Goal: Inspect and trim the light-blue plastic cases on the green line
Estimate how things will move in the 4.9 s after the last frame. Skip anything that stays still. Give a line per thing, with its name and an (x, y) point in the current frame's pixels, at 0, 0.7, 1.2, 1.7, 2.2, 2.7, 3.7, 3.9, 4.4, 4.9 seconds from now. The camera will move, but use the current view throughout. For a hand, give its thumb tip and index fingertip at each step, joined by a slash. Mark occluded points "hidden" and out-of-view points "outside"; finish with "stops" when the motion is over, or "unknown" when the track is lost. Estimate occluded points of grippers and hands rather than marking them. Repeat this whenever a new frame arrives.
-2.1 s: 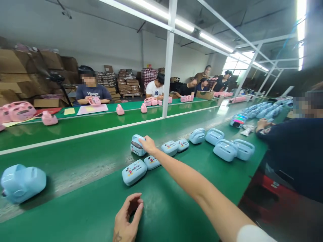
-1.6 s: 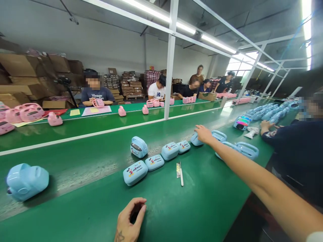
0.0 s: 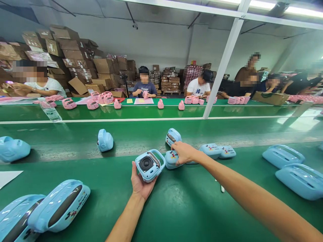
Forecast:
light-blue speaker case with handle: (150, 165) (171, 178) (175, 178) (177, 182) (181, 186) (178, 186) (175, 187) (173, 185) (180, 187) (179, 183)
light-blue Mickey front cover: (173, 158) (180, 179) (182, 181) (178, 184) (174, 190) (182, 190) (182, 189) (181, 188) (183, 195) (181, 191)
left hand: (135, 161)/(147, 159) (176, 182)/(164, 163) (180, 185)/(167, 165) (173, 177)/(172, 169) (169, 188)/(171, 166) (179, 182)/(172, 168) (182, 180)/(171, 169) (179, 179)/(171, 169) (184, 197)/(176, 168) (186, 193)/(177, 171)
right hand: (176, 166)/(171, 152) (177, 189)/(178, 164) (176, 198)/(180, 168) (180, 203)/(178, 169) (190, 207)/(188, 163) (182, 218)/(180, 172) (179, 215)/(179, 173) (176, 213)/(177, 172) (188, 184)/(182, 169) (181, 187)/(182, 173)

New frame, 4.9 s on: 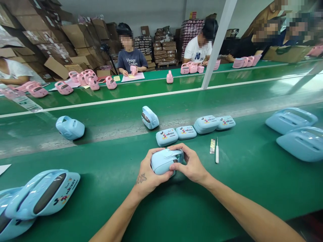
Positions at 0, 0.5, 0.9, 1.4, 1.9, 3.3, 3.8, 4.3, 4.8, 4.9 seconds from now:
light-blue speaker case with handle: (167, 162) (158, 156) (158, 157) (161, 156) (171, 130) (129, 123) stops
light-blue speaker case with handle: (302, 144) (302, 144) (302, 144) (302, 144) (302, 144) (315, 138) (180, 172) (141, 157) (133, 161) (132, 160)
light-blue Mickey front cover: (170, 169) (156, 162) (158, 165) (161, 164) (171, 135) (124, 126) stops
left hand: (172, 172)/(164, 152) (148, 153)/(150, 149) (161, 165)/(157, 150) (168, 163)/(158, 148) (151, 155)/(153, 148) unknown
right hand: (167, 168)/(169, 153) (161, 175)/(162, 149) (165, 173)/(164, 144) (170, 168)/(166, 145) (185, 113)/(180, 121) (301, 129)/(294, 121) (185, 162)/(178, 146) (167, 149)/(158, 134) (169, 145)/(159, 136) (169, 145)/(156, 136)

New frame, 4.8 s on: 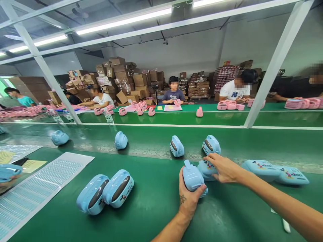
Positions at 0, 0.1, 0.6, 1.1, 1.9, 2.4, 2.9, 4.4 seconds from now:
light-blue speaker case with handle: (193, 178) (193, 178) (193, 176) (196, 176) (213, 188) (216, 189) (224, 195) (221, 195)
light-blue Mickey front cover: (207, 168) (207, 168) (207, 169) (218, 168) (211, 190) (210, 193) (207, 199) (219, 205)
left hand: (205, 187)/(186, 166) (205, 187)/(186, 167) (204, 184)/(186, 167) (197, 178)/(184, 163) (200, 179)/(204, 174) (206, 184)/(205, 177) (201, 188)/(216, 182) (220, 194)/(209, 176)
right hand: (215, 176)/(204, 164) (216, 177)/(200, 162) (216, 179)/(198, 166) (220, 174)/(211, 153) (215, 213)/(212, 173) (216, 219)/(213, 177) (225, 228)/(223, 176) (222, 236)/(219, 184)

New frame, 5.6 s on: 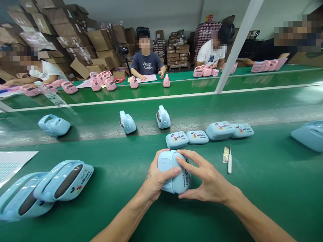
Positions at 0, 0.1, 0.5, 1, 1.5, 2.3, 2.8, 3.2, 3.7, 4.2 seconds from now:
light-blue speaker case with handle: (172, 171) (172, 172) (169, 171) (170, 168) (173, 165) (174, 166) (172, 161) (177, 161) (179, 169) (177, 166)
light-blue Mickey front cover: (183, 173) (183, 174) (178, 173) (177, 169) (171, 163) (175, 174) (170, 167) (178, 169) (180, 178) (177, 176)
left hand: (180, 168)/(169, 152) (180, 168)/(169, 153) (178, 165)/(167, 151) (172, 160)/(167, 152) (164, 152)/(169, 152) (176, 167)/(166, 152) (162, 155)/(162, 151) (178, 175)/(171, 150) (183, 183)/(178, 155) (181, 178)/(177, 155)
right hand: (180, 194)/(176, 159) (179, 195)/(176, 159) (173, 199)/(173, 157) (173, 200)/(170, 152) (179, 164)/(176, 151) (175, 176)/(179, 156) (175, 178)/(183, 146) (185, 173)/(184, 145) (183, 183)/(177, 156) (183, 175)/(179, 154)

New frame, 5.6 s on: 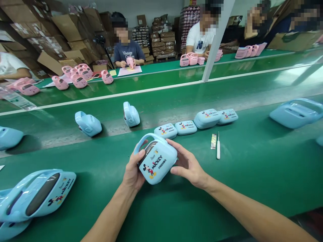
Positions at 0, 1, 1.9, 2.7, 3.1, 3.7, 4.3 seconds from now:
light-blue speaker case with handle: (156, 159) (159, 167) (162, 167) (152, 165) (151, 164) (146, 205) (170, 192)
light-blue Mickey front cover: (157, 163) hidden (153, 174) (153, 173) (153, 172) (146, 220) (181, 203)
left hand: (146, 148)/(148, 143) (171, 179)/(151, 157) (155, 177)/(146, 154) (158, 180)/(147, 157) (158, 177)/(147, 156) outside/(140, 177) (186, 222)/(150, 169)
right hand: (171, 173)/(166, 141) (159, 185)/(158, 153) (161, 193)/(161, 153) (160, 180)/(155, 151) (160, 177)/(155, 151) outside/(156, 183) (197, 200)/(172, 172)

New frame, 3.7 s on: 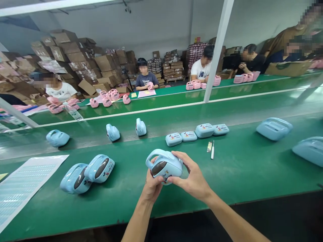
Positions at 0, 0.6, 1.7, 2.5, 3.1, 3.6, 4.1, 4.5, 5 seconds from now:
light-blue speaker case with handle: (165, 166) (177, 160) (176, 154) (177, 154) (178, 154) (179, 155) (179, 155) (174, 153) (173, 152)
light-blue Mickey front cover: (165, 172) (182, 165) (179, 159) (180, 159) hidden hidden hidden (177, 158) (173, 156)
small yellowish blade: (209, 147) (209, 147) (209, 147) (208, 144) (187, 151) (188, 153) (188, 153) (198, 145) (201, 144)
left hand: (162, 177)/(160, 159) (183, 167)/(167, 150) (176, 161)/(175, 147) (181, 163)/(174, 148) (179, 162)/(179, 146) (184, 160)/(180, 148) (184, 159)/(180, 148) (179, 155)/(172, 146) (164, 147)/(168, 147)
right hand: (168, 179)/(170, 154) (190, 164)/(178, 155) (218, 151)/(216, 149) (210, 146)/(210, 146) (184, 155)/(183, 155) (184, 156)/(182, 157) (185, 154)/(182, 158) (193, 150)/(196, 145) (178, 161)/(181, 144)

